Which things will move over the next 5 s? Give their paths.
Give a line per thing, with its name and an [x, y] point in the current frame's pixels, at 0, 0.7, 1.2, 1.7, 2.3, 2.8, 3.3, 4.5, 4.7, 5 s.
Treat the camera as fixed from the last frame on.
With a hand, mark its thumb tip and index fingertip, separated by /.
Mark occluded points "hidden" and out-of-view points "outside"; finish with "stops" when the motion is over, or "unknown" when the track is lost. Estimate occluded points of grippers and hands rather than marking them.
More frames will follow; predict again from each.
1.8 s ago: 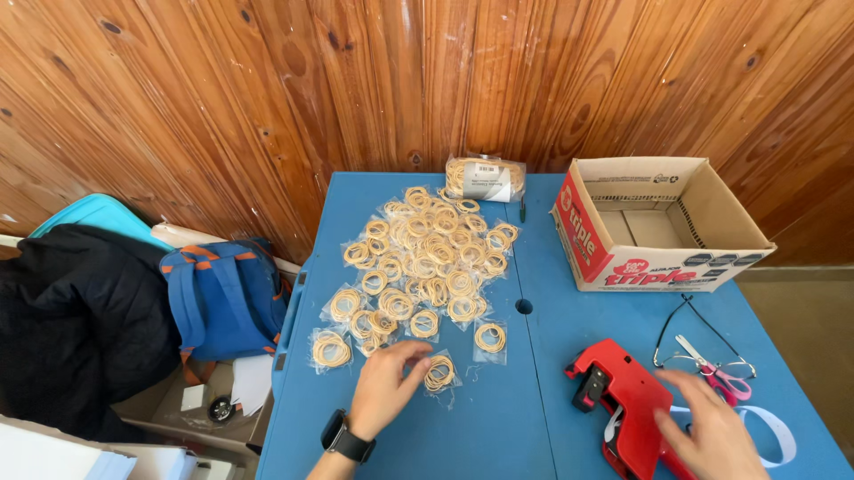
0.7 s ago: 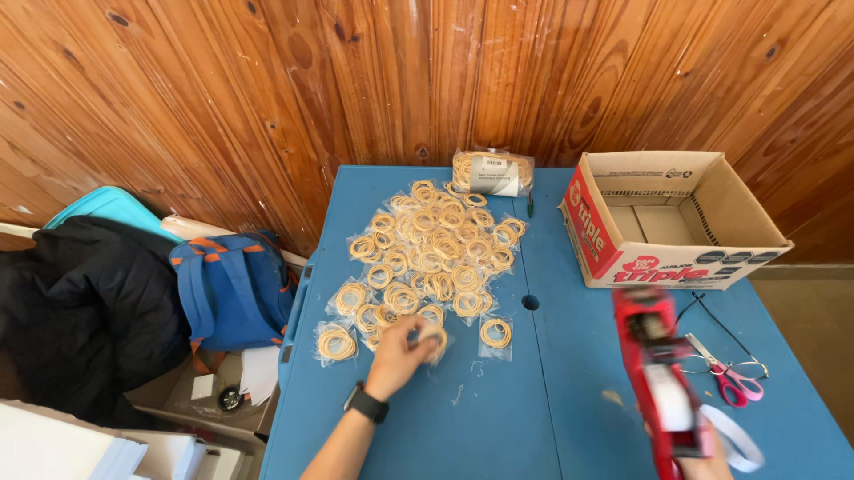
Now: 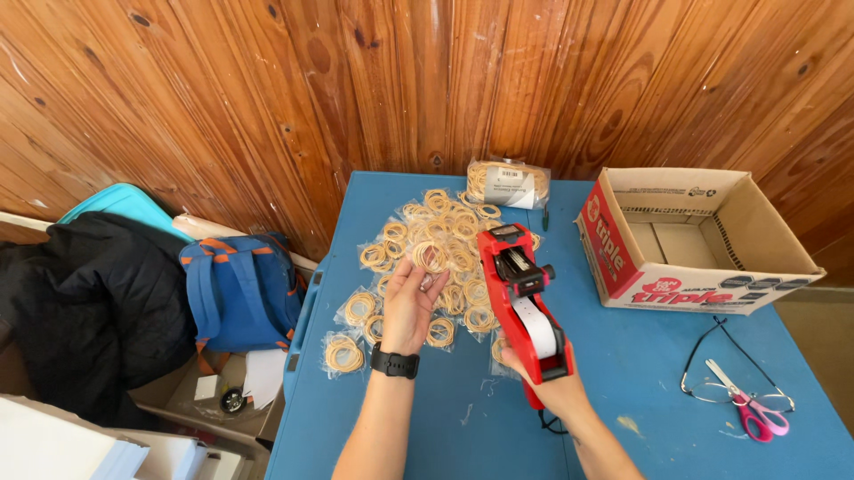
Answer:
red price label gun: [524, 304] [511, 317] [496, 301] [542, 287] [590, 280] [585, 278] [574, 281] [532, 306] [542, 311] [523, 313]
small packet of rubber bands: [428, 256] [433, 252] [432, 253] [430, 255] [352, 233] [365, 225] stops
small packet of rubber bands: [372, 255] [372, 255] [372, 255] [372, 255] [372, 255] [372, 255] [373, 259] [447, 247] stops
left hand: [423, 265]/[426, 258] [400, 258]/[429, 244] [405, 261]/[439, 241] [398, 258]/[426, 242] [345, 230]/[344, 224] [368, 238]/[352, 228] [367, 270]/[359, 246] [431, 248]/[442, 229] [427, 247]/[441, 229] [433, 247]/[450, 229]
right hand: [500, 349]/[505, 319] [485, 356]/[509, 367] [489, 348]/[488, 321] [529, 338]/[519, 311] [562, 328]/[543, 307] [556, 326]/[539, 303] [548, 331]/[532, 313] [506, 340]/[509, 316] [557, 311]/[537, 302] [537, 322]/[524, 308]

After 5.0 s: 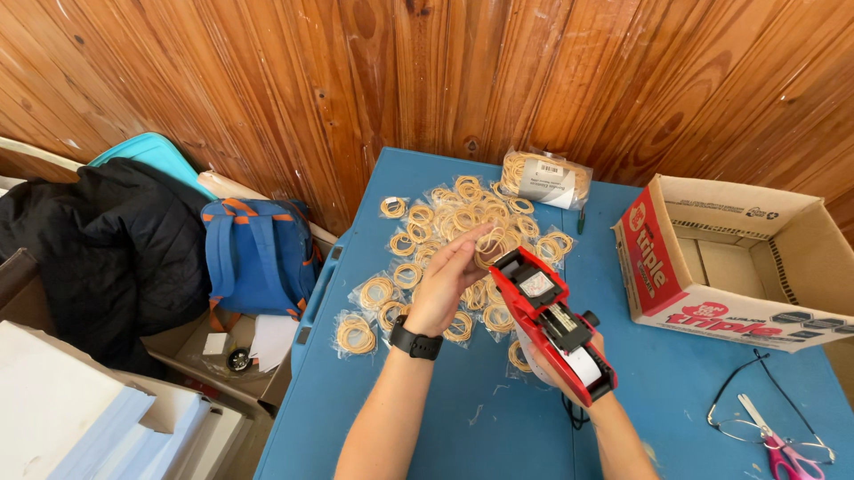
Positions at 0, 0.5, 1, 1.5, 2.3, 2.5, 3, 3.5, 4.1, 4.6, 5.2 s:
red price label gun: [552, 323] [548, 319] [573, 309] [628, 297] [644, 294] [642, 293] [632, 293] [622, 297] [547, 306] [548, 318] [561, 320]
small packet of rubber bands: [490, 247] [481, 245] [472, 244] [401, 248] [393, 222] [391, 216] [385, 219] stops
small packet of rubber bands: [375, 292] [375, 292] [375, 292] [375, 292] [375, 292] [375, 292] [380, 294] [408, 251] [462, 234] [480, 239] [494, 253]
left hand: [469, 242]/[488, 224] [486, 251]/[508, 237] [452, 236]/[470, 220] [401, 252]/[395, 230] [388, 230]/[389, 210] [390, 228]/[392, 206] [381, 296]/[377, 275] [411, 248]/[407, 242] [456, 246]/[456, 246] [456, 243]/[475, 230] [468, 250]/[490, 238]
right hand: [567, 335]/[554, 317] [534, 346]/[541, 326] [564, 353]/[565, 332] [593, 339]/[588, 325] [601, 334]/[598, 310] [600, 334]/[597, 311] [593, 335]/[588, 319] [583, 341]/[578, 326] [527, 345]/[523, 322] [523, 339]/[525, 321] [539, 339]/[547, 340]

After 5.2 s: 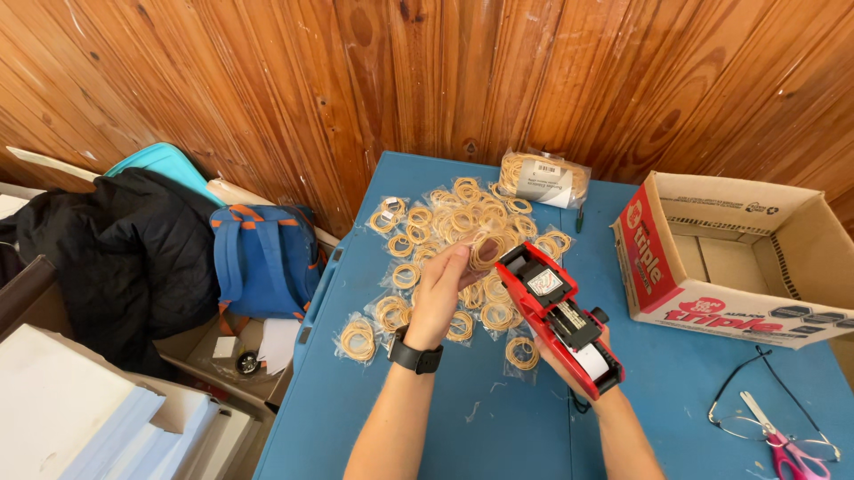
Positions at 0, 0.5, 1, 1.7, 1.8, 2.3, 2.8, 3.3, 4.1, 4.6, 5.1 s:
red price label gun: [558, 317] [552, 315] [562, 315] [660, 289] [664, 289] [678, 287] [670, 287] [671, 284] [580, 324] [569, 329] [608, 325]
small packet of rubber bands: [487, 251] [480, 249] [472, 248] [361, 216] [370, 215] [377, 227] [380, 238] stops
small packet of rubber bands: [404, 276] [404, 276] [404, 276] [404, 276] [404, 276] [404, 276] [405, 274] [404, 254] [472, 250] [499, 256] [552, 293]
left hand: [462, 248]/[484, 236] [484, 249]/[508, 244] [451, 243]/[472, 229] [357, 219]/[346, 199] [362, 216]/[355, 201] [373, 230]/[363, 220] [402, 281]/[395, 258] [401, 263]/[396, 239] [466, 251]/[458, 243] [496, 261]/[489, 250] [551, 301]/[537, 279]
right hand: [537, 336]/[545, 337] [541, 334]/[551, 350] [554, 347]/[562, 327] [601, 319]/[604, 294] [603, 319]/[606, 291] [608, 318]/[609, 294] [604, 316]/[605, 292] [605, 316]/[605, 293] [602, 361]/[607, 336] [603, 366]/[598, 322] [581, 310]/[582, 303]

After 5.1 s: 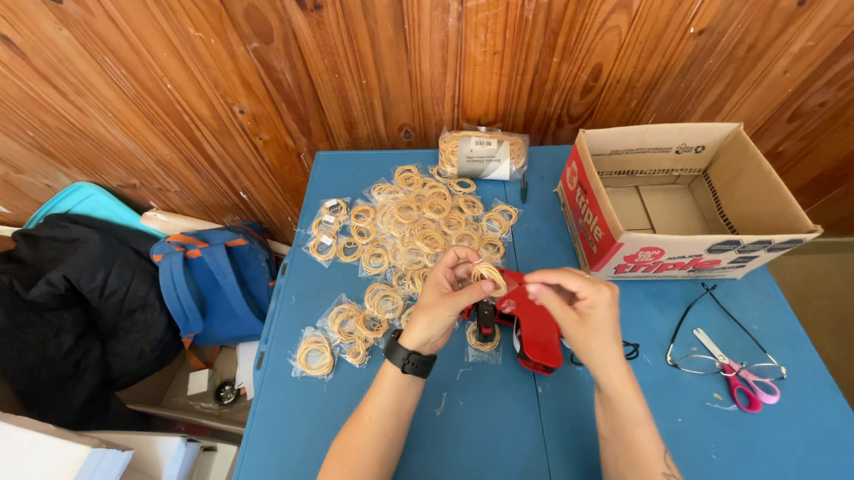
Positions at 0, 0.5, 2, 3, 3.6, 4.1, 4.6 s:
small packet of rubber bands: [487, 279] [488, 281] [510, 291] [510, 290] [598, 249] [701, 244] [632, 312]
left hand: [495, 284]/[479, 263] [498, 288]/[492, 262] [504, 291]/[506, 288] [495, 290]/[495, 287] [540, 337]/[542, 331] outside [522, 474]/outside
right hand: [526, 288]/[526, 280] [631, 252]/[631, 242] [530, 286]/[527, 284] [510, 299]/[517, 278] [604, 254]/[608, 249] [700, 255]/[709, 251] [643, 303]/[663, 280]

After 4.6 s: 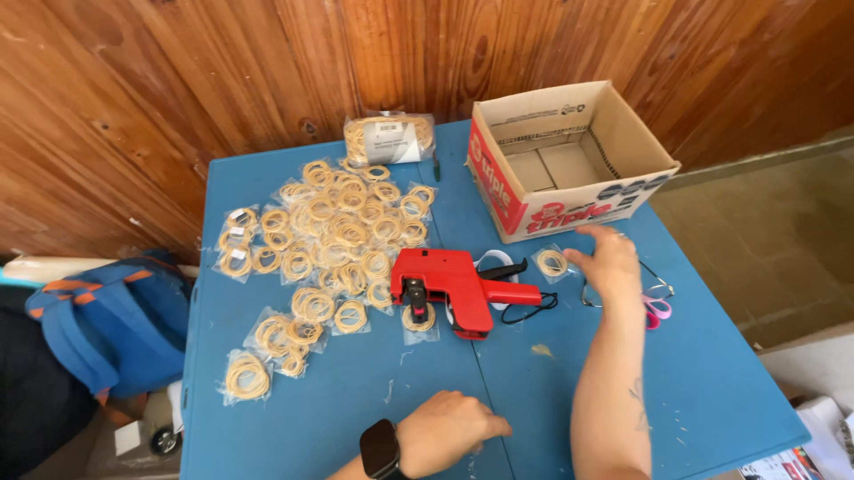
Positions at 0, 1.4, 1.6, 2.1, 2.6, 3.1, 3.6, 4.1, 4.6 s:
red price label gun: [451, 284] [522, 211] [526, 201] [431, 348] [420, 348] stops
small packet of rubber bands: [274, 333] [253, 294] [266, 287] [300, 288] [376, 285] [382, 283] [402, 278] [398, 280] [395, 290]
left hand: [477, 439]/[497, 440] [236, 282]/[250, 275] [247, 275]/[258, 271] [283, 281]/[274, 285] [363, 279]/[351, 285] [390, 270]/[388, 263] [325, 247]/[324, 252] [231, 266]/[195, 237] [360, 258]/[361, 268]
right hand: [558, 256]/[572, 231] [536, 252]/[515, 222] [532, 268]/[504, 231] [487, 353]/[468, 331] [437, 307]/[422, 277] [380, 284]/[381, 278] [399, 273]/[398, 265] [396, 274]/[395, 265] [389, 283]/[386, 275]

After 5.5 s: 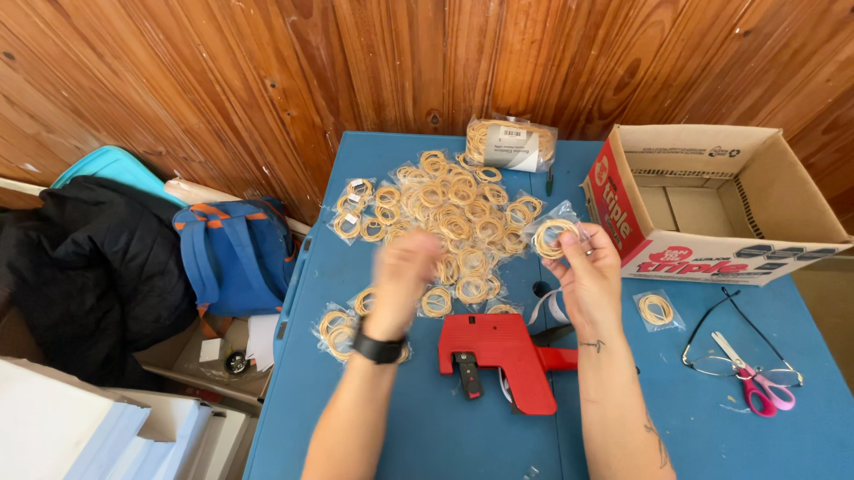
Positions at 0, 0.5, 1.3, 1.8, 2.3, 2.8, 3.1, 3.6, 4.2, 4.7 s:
red price label gun: [504, 352] [504, 352] [504, 354] [508, 345] [510, 280] [488, 275] [479, 269] [537, 282] [550, 281] [549, 281]
small packet of rubber bands: [554, 237] [521, 258] [448, 241] [417, 218] [419, 219] [425, 219] [417, 216] [402, 211] [342, 221] [341, 227]
left hand: [425, 243]/[435, 255] [261, 220]/[256, 203] [451, 237]/[455, 228] [402, 221]/[415, 206] [396, 218]/[407, 198] [403, 219]/[413, 196] [411, 221]/[424, 199] [383, 212]/[393, 193] [341, 220]/[336, 207] [342, 232]/[325, 217]
right hand: [566, 233]/[569, 232] [532, 250]/[537, 242] [561, 376]/[531, 336] [536, 370]/[536, 331] [465, 327]/[486, 292] [464, 321]/[479, 304] [454, 317]/[470, 299] [507, 329]/[499, 311] [518, 327]/[508, 310] [517, 325]/[505, 308]

